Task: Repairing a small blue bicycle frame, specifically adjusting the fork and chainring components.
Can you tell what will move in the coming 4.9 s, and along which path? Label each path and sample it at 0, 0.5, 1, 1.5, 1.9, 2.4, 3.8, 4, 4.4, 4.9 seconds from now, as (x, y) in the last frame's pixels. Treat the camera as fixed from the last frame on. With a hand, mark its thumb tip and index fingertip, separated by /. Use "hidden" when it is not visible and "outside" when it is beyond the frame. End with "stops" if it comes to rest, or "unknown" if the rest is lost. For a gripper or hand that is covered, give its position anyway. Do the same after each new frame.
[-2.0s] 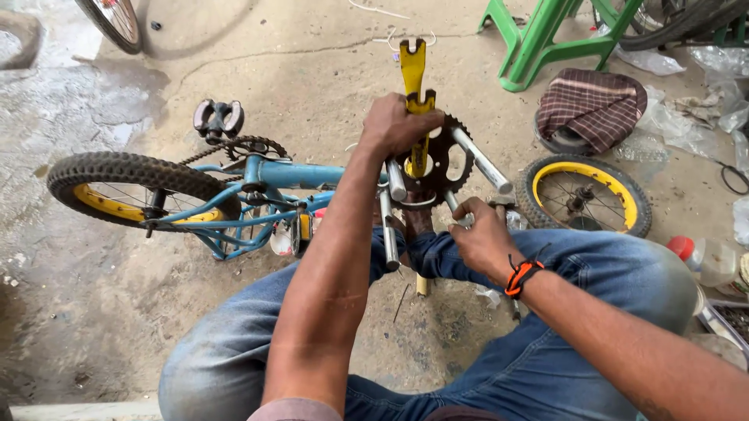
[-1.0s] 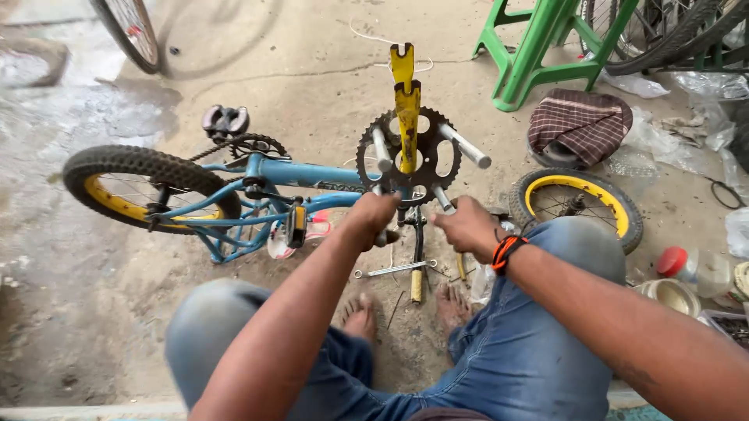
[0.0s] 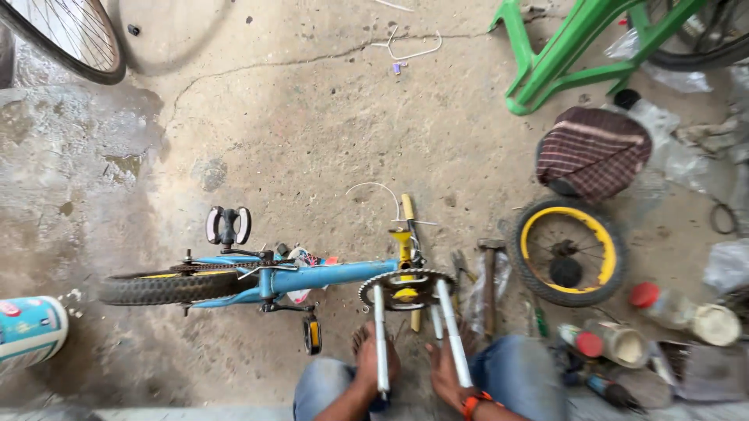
chainring tool with metal rods: (407, 292) (410, 298) (406, 299) (395, 308) (406, 294) (418, 289) (421, 291) (430, 291) (407, 295) (415, 294)
small blue bicycle frame: (275, 281) (275, 281) (285, 273) (297, 267) (297, 267) (297, 267) (297, 267) (297, 267) (297, 267) (301, 276)
yellow bicycle fork: (404, 255) (419, 273) (409, 284) (407, 288) (405, 251) (405, 251) (405, 251) (405, 251) (405, 251) (409, 280)
left hand: (391, 340)/(381, 333) (436, 230)/(409, 217) (412, 238)/(405, 242) (439, 252)/(427, 229) (402, 279)/(377, 258) (420, 266)/(399, 255) (434, 259)/(418, 258) (449, 268)/(429, 255) (446, 238)/(412, 214) (409, 243)/(403, 247)
right hand: (432, 344)/(449, 320) (432, 339)/(439, 336) (431, 344)/(434, 341) (420, 342)/(425, 342) (427, 329)/(431, 340) (433, 330)/(429, 347) (428, 333)/(423, 358) (426, 341)/(431, 350) (420, 360)/(435, 353) (431, 361)/(442, 351)

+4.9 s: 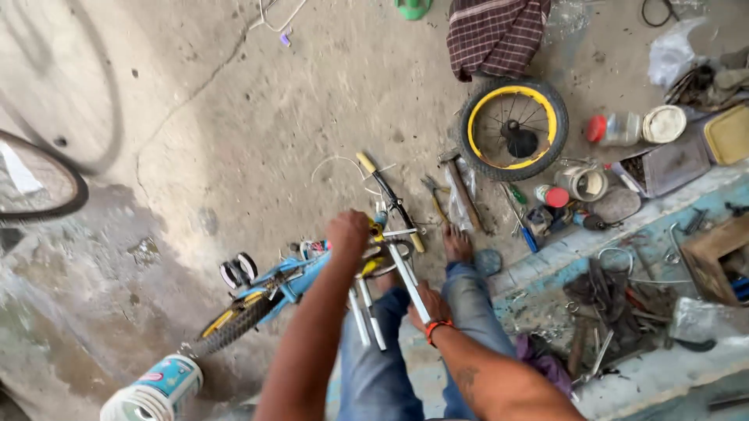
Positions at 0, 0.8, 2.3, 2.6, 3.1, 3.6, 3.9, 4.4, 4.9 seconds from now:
chainring tool with metal rods: (382, 251) (378, 255) (375, 254) (376, 252) (375, 252) (377, 253) (374, 251) (379, 242) (376, 237)
yellow bicycle fork: (372, 243) (369, 250) (360, 229) stops
left hand: (359, 215)/(356, 218) (367, 221)/(367, 212) (360, 287)/(356, 295) (361, 288)/(358, 296) (360, 288)/(357, 295) (367, 287)/(362, 296) (365, 278)/(355, 286) (367, 277)/(365, 294) (367, 282)/(365, 288)
right hand: (412, 295)/(419, 284) (384, 309)/(405, 277) (403, 281)/(416, 292) (403, 281)/(415, 292) (403, 279)/(416, 297) (406, 279)/(415, 283) (398, 283)/(413, 287) (412, 284)/(419, 287) (409, 277)/(420, 274)

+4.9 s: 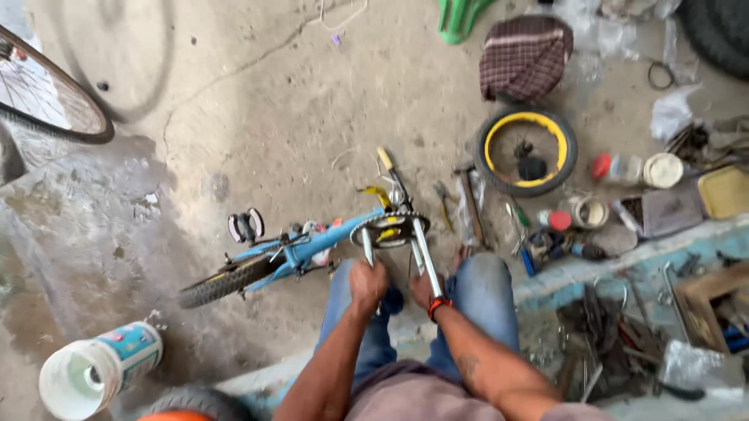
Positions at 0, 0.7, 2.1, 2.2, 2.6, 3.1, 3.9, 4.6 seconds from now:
chainring tool with metal rods: (390, 230) (389, 239) hidden hidden (552, 337) (534, 304) (531, 339) (444, 305)
left hand: (379, 266)/(375, 274) (384, 259)/(377, 262) (374, 326)/(362, 329) (364, 328)/(354, 333) (338, 317)/(331, 329) (319, 366)/(319, 375) (287, 411)/(289, 420) outside
right hand: (413, 278)/(422, 279) (408, 272)/(416, 279) (564, 378)/(573, 396) (567, 382)/(576, 399) (562, 361)/(577, 363) (545, 329)/(558, 330) (544, 369)/(546, 360) (483, 332)/(487, 322)

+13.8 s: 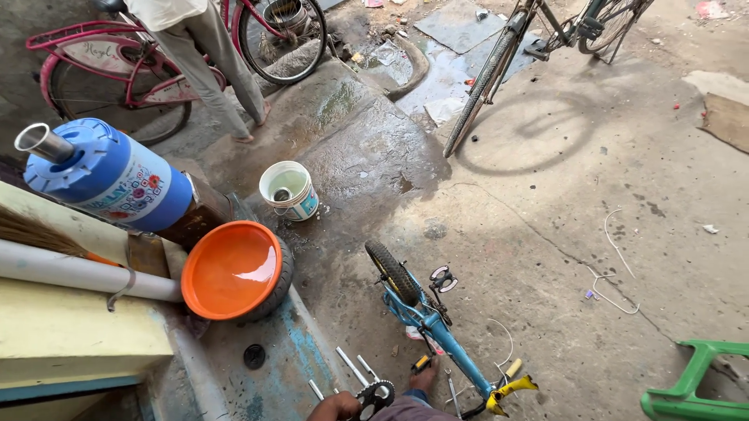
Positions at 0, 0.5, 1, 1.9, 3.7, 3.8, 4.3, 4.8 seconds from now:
chainring tool with metal rods: hidden (368, 407) (357, 386) (373, 373) hidden hidden (384, 358) (384, 358)
small blue bicycle frame: (433, 327) (433, 327) (433, 327) (433, 327) (433, 327) (433, 327) (449, 328) (455, 328)
yellow bicycle fork: (506, 394) (506, 394) (506, 394) (506, 394) (506, 394) (506, 394) (539, 416) (543, 420)

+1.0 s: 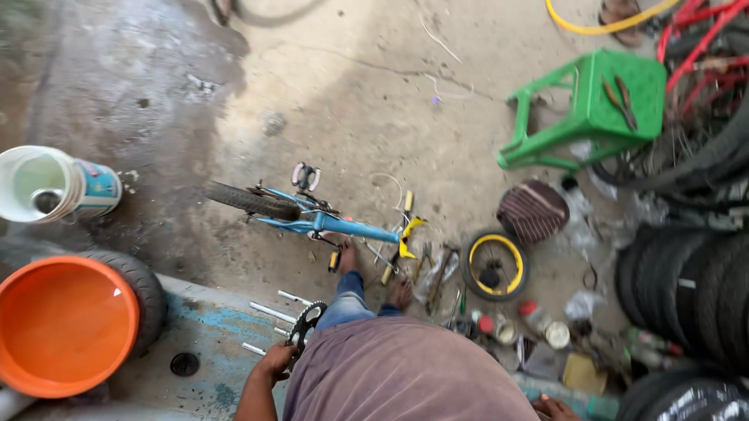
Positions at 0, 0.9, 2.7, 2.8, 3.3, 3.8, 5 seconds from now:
chainring tool with metal rods: (302, 330) (306, 312) hidden hidden (306, 289) stops
wooden-handled hammer: (442, 275) (442, 275) (493, 280) (505, 292) (472, 280) (464, 274) hidden
small blue bicycle frame: (322, 222) (322, 222) (322, 222) (322, 222) (340, 217) (344, 213) (343, 200)
yellow bicycle fork: (407, 237) (407, 237) (407, 237) (407, 237) (442, 231) (446, 231) (455, 216)
left hand: (299, 346)/(300, 348) (304, 316)/(285, 324) (265, 267)/(258, 278) (280, 260)/(265, 267) (427, 240)/(431, 212) (433, 247)/(436, 210) (460, 203)/(458, 201)

